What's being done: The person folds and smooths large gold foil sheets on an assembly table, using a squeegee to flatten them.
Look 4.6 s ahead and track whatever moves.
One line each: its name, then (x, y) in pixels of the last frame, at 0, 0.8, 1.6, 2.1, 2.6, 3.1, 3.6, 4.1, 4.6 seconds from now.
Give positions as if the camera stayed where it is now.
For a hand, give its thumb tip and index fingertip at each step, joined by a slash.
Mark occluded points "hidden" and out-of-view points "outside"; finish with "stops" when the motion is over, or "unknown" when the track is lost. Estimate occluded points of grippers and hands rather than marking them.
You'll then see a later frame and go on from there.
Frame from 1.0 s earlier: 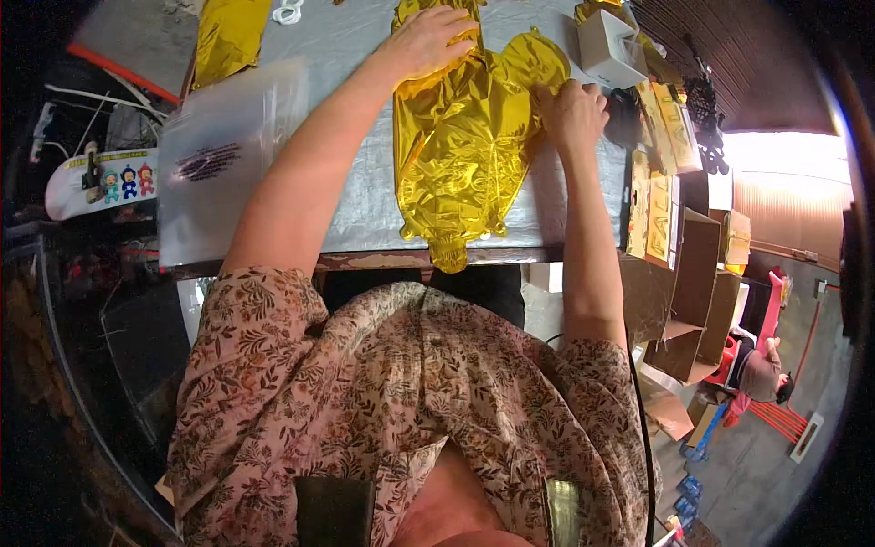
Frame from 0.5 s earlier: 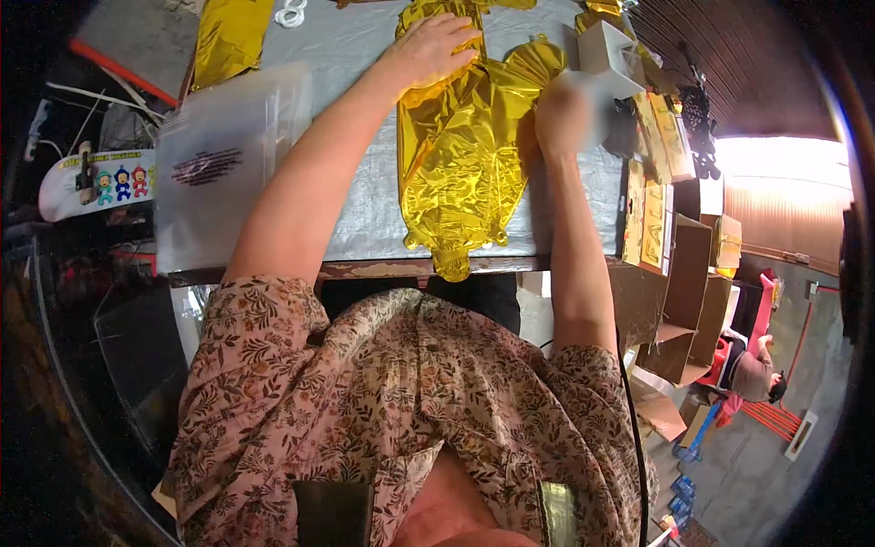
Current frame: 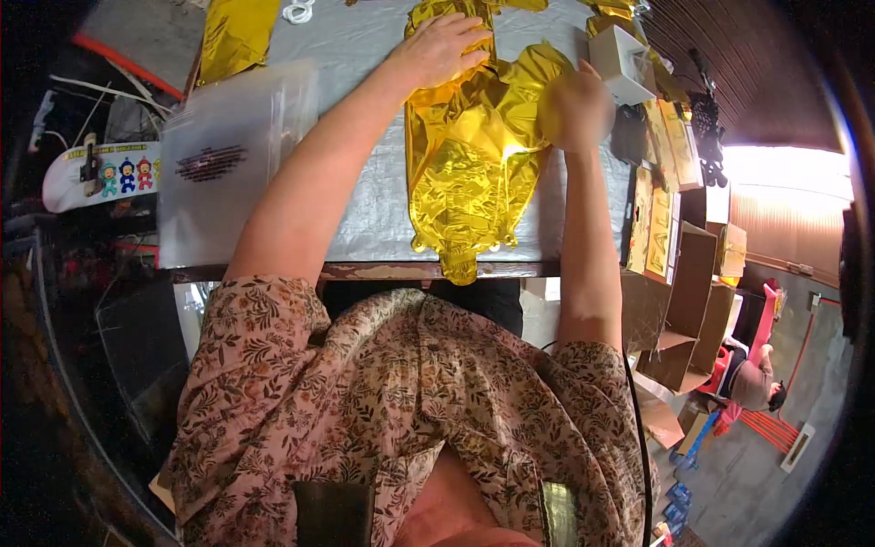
large gold foil balloon sheet: (473, 145) (477, 143) (472, 142) (476, 143) (473, 142) (474, 140) (460, 142) (464, 142) (448, 139)
right hand: (552, 82)/(578, 65) (568, 95)/(568, 102) (434, 157)/(426, 120) (557, 101)/(574, 108) (560, 96)/(573, 99) (564, 95)/(589, 87) (477, 126)/(468, 88) (522, 90)/(517, 74) (487, 84)/(476, 61)

